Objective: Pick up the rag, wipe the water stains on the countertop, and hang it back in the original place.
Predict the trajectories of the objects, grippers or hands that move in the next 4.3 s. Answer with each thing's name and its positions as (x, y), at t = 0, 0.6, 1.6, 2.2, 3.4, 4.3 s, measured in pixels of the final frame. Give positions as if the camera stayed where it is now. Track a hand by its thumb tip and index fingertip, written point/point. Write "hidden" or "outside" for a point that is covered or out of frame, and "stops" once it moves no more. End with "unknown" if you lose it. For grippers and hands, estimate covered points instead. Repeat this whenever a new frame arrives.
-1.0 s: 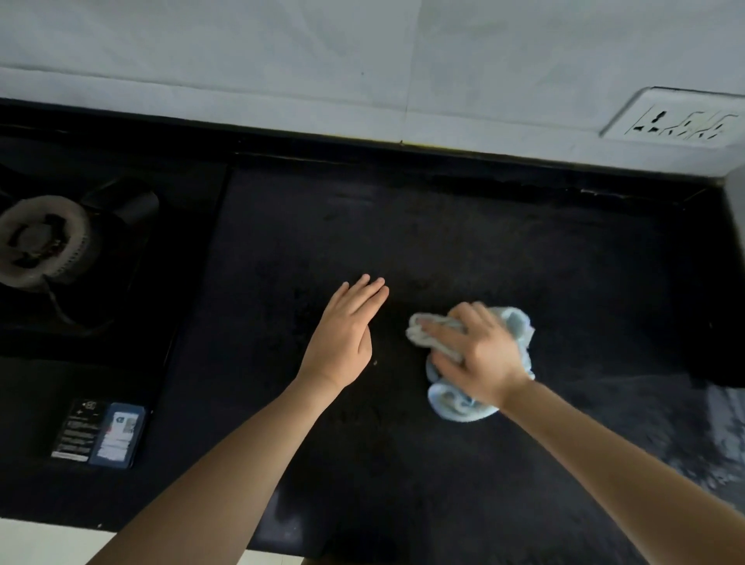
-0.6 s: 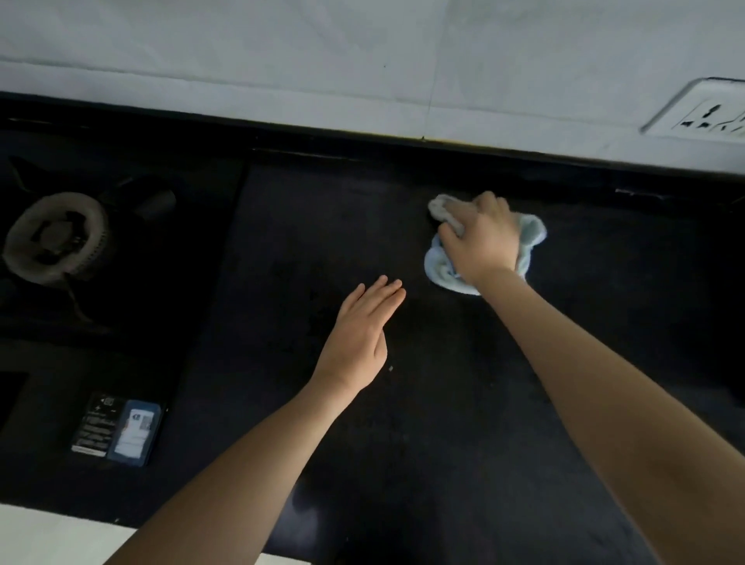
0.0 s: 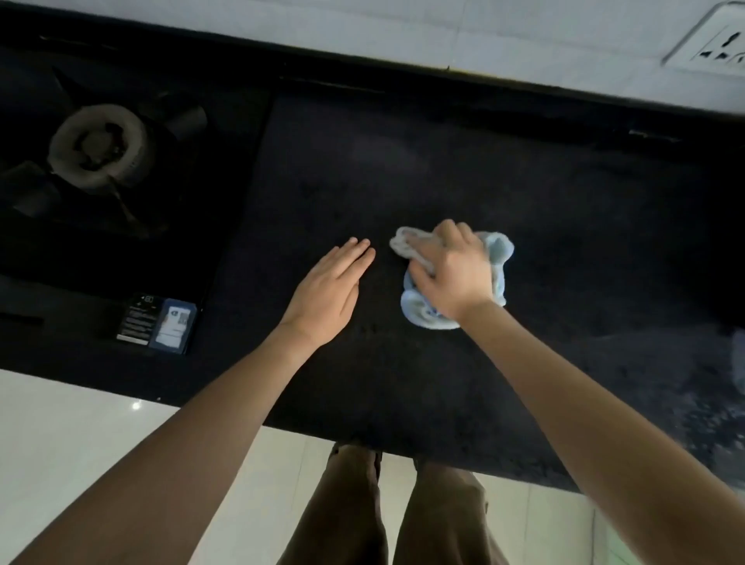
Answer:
light blue rag: (452, 277) (422, 382) (446, 333) (446, 343) (331, 371) (348, 167)
left hand: (353, 278)/(368, 248) (346, 293)/(358, 262) (345, 293)/(358, 263) (377, 296)/(395, 266) (267, 260)/(279, 234) (280, 217)/(293, 190)
right hand: (417, 257)/(413, 239) (380, 371)/(370, 346) (409, 309)/(403, 287) (411, 316)/(412, 295) (287, 383)/(272, 360) (312, 157)/(307, 145)

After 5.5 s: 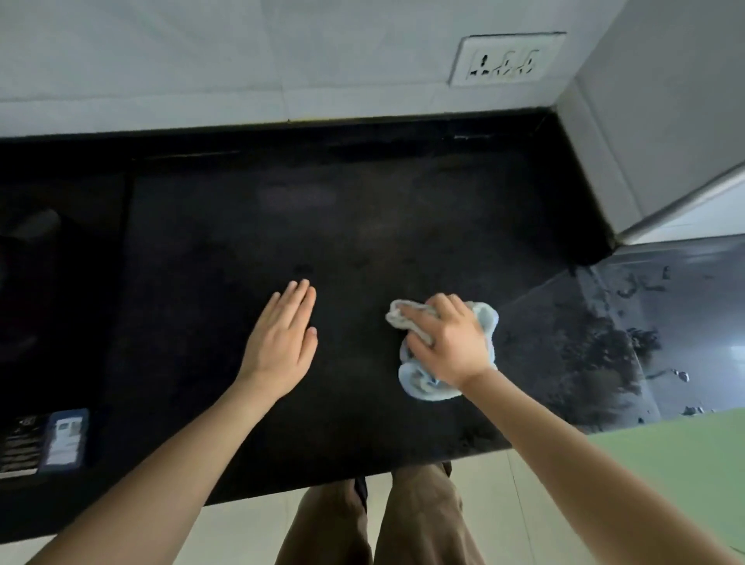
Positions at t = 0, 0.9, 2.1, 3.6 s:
light blue rag: (446, 347) (550, 352) outside outside
left hand: (311, 325)/(306, 291) (485, 326)/(491, 293) outside outside
right hand: (411, 329)/(403, 310) (523, 330)/(515, 309) outside outside

